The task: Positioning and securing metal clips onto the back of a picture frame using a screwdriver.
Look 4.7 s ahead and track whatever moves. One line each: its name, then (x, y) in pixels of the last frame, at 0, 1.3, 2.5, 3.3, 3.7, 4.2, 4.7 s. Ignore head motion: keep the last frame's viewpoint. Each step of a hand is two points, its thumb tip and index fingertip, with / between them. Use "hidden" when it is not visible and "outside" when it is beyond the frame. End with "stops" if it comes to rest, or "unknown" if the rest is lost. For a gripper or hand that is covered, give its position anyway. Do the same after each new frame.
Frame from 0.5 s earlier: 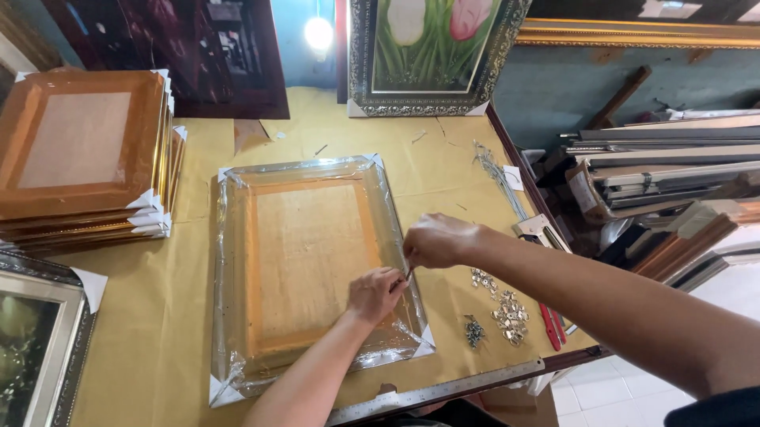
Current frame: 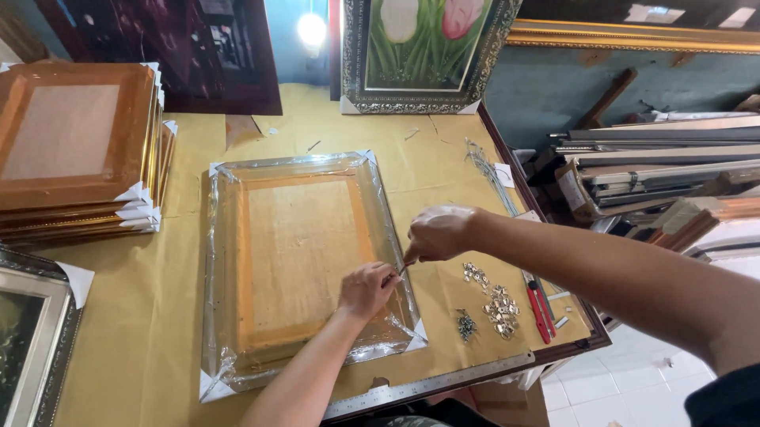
screwdriver with red collar: (407, 263) (417, 255) (410, 258) (428, 248) stops
left hand: (397, 281)/(393, 280) (397, 279)/(392, 279) (397, 278)/(395, 275) (425, 316)/(402, 289) (429, 314)/(404, 288) (313, 332)/(311, 318) (294, 324)/(299, 315)
right hand: (422, 261)/(412, 268) (420, 249)/(408, 240) (408, 242)/(419, 252) (439, 273)/(447, 253) (448, 269)/(457, 262) (355, 312)/(353, 304) (324, 316)/(326, 313)

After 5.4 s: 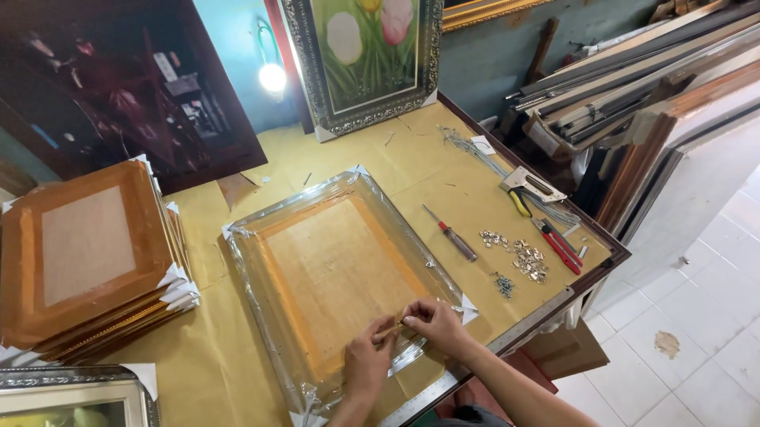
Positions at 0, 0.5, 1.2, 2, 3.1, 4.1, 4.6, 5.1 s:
small metal hanger clip: (401, 321) (489, 291) (491, 278) (489, 278) (492, 265) (475, 262) (471, 262) (467, 266)
left hand: (398, 332)/(394, 318) (499, 287)/(499, 288) (501, 266)/(498, 265) (500, 268)/(502, 266) (502, 257)/(501, 260) (487, 254)/(485, 254) (481, 254)/(478, 258) (480, 256)/(476, 258)
right hand: (406, 320)/(406, 322) (506, 287)/(504, 285) (516, 270)/(520, 274) (518, 274)/(509, 269) (515, 255)/(511, 257) (495, 250)/(489, 252) (490, 255)/(480, 250) (486, 255)/(478, 254)

